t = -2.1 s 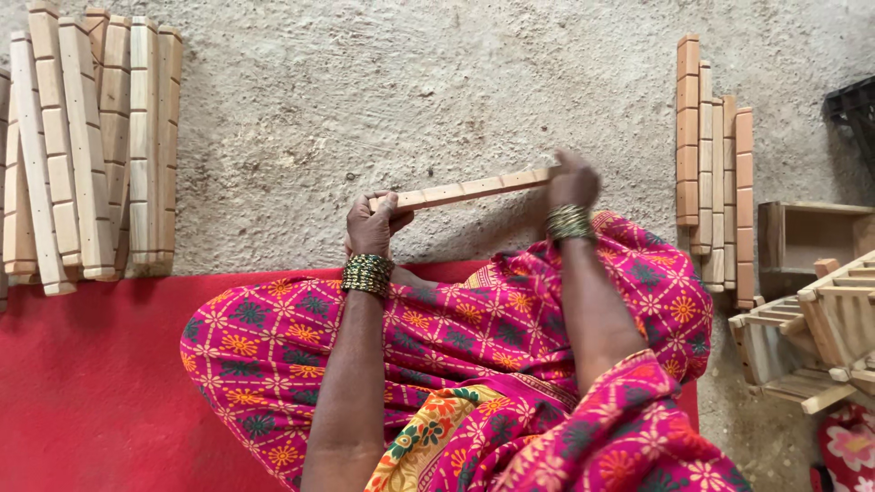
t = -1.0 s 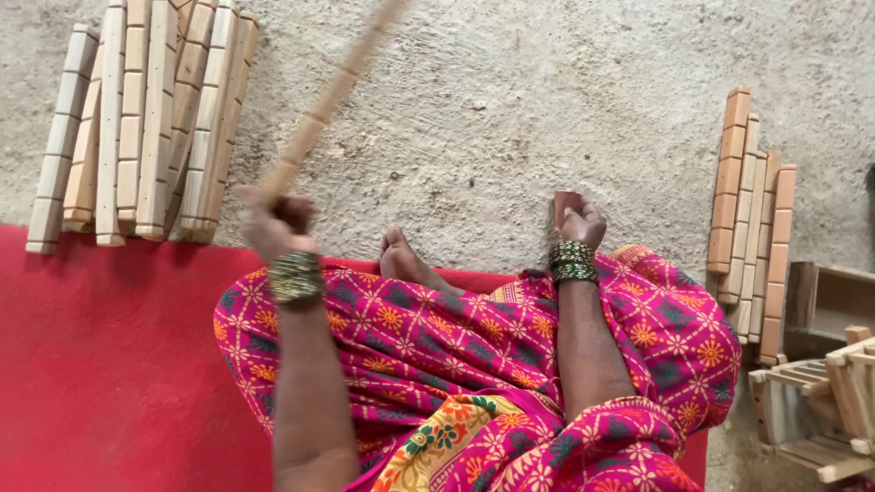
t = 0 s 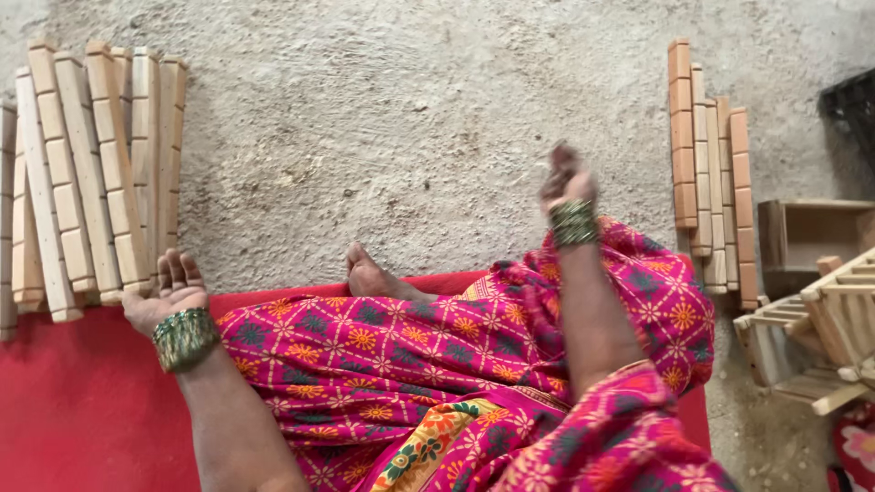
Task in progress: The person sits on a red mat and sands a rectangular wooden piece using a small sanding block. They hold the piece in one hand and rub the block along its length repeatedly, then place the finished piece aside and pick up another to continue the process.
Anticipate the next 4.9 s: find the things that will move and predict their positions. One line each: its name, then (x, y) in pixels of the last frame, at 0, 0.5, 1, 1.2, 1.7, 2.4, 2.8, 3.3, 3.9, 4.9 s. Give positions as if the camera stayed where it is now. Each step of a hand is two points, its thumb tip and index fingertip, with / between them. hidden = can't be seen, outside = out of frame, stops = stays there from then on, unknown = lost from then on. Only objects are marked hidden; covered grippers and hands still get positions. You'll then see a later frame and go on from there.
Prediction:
orange-tinted grooved wooden stick: (682, 133) (682, 133) (682, 133) (682, 133) (670, 131) (665, 112) (495, 165) (472, 165) (481, 161) (476, 190)
small reddish-brown sanding block: (559, 164) (607, 202) (650, 235) (665, 248) (658, 238) (651, 187) (477, 263) (506, 221) (457, 235) hidden
left hand: (116, 284)/(152, 262) (131, 275)/(152, 270) (152, 261)/(164, 260) (155, 261)/(164, 261) (153, 259)/(163, 261) (198, 234)/(203, 231) (414, 221)/(432, 224) (422, 231)/(425, 226) (438, 235)/(438, 217) (384, 204)/(395, 206)
right hand: (583, 159)/(569, 145) (679, 216)/(691, 219) (671, 232)/(689, 224) (669, 236)/(690, 227) (670, 221)/(683, 226) (652, 167)/(644, 168) (470, 236)/(468, 247) (511, 201)/(505, 180) (460, 232)/(456, 219) (540, 159)/(539, 159)

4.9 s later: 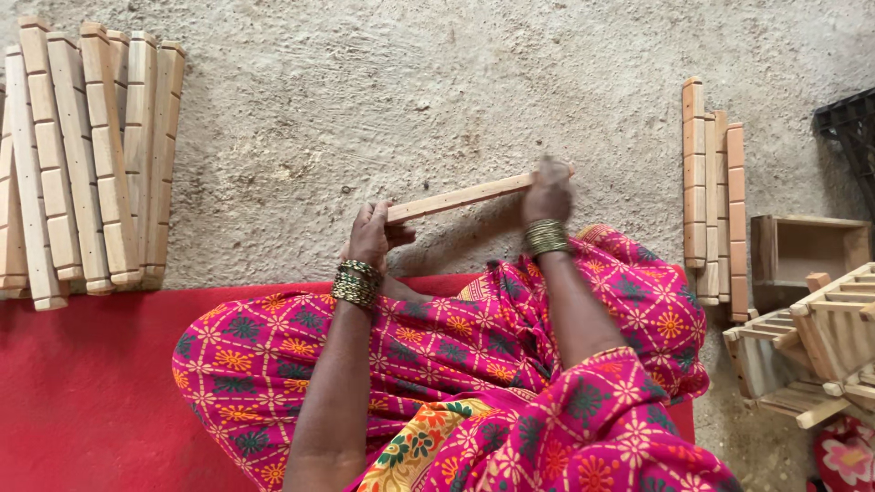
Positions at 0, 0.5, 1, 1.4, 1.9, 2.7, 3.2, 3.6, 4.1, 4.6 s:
orange-tinted grooved wooden stick: (474, 193) (472, 193) (476, 199) (473, 195) (477, 189) (473, 190) (477, 198) (474, 197) (492, 212) (485, 206)
left hand: (381, 202)/(391, 205) (367, 200)/(382, 204) (366, 202)/(374, 198) (390, 215)/(385, 198) (383, 211)/(385, 201) (374, 206)/(378, 201) (376, 206)/(379, 201) (387, 216)/(380, 197) (397, 232)/(398, 223) (403, 226)/(396, 214)
right hand: (538, 165)/(537, 164) (461, 198)/(460, 182) (391, 227)/(386, 200) (555, 164)/(557, 156) (423, 208)/(406, 196) (431, 210)/(413, 200) (468, 188)/(467, 180) (520, 171)/(518, 174) (416, 231)/(407, 212) (536, 182)/(536, 184)

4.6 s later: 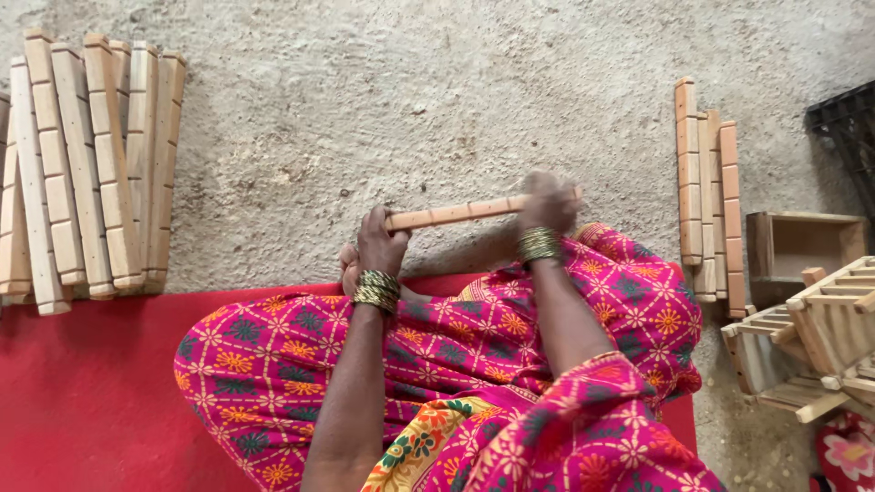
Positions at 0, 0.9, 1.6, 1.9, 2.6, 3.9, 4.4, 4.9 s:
orange-tinted grooved wooden stick: (483, 208) (471, 202) (459, 191) (463, 189) (470, 199) (473, 196) (474, 206) (477, 202)
left hand: (402, 229)/(394, 217) (371, 211)/(372, 205) (363, 208)/(365, 204) (360, 207)/(367, 203) (380, 219)/(377, 200) (376, 207)/(382, 206) (391, 235)/(391, 205) (397, 230)/(392, 201)
right hand: (533, 183)/(533, 186) (455, 216)/(465, 190) (540, 174)/(528, 155) (483, 190)/(477, 167) (546, 175)/(546, 162) (425, 214)/(423, 201) (513, 188)/(507, 180) (468, 214)/(459, 202)

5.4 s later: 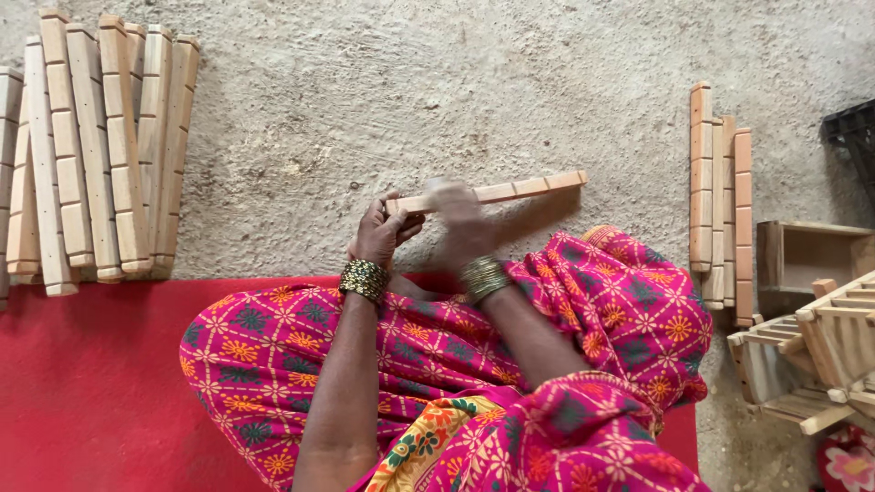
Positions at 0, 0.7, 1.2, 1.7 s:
orange-tinted grooved wooden stick: (488, 193) (479, 180) stops
left hand: (402, 211)/(400, 194) (384, 197)/(389, 202) stops
right hand: (446, 202)/(437, 192) (546, 176)/(542, 167) (466, 170)/(461, 171) (433, 205)/(419, 197)

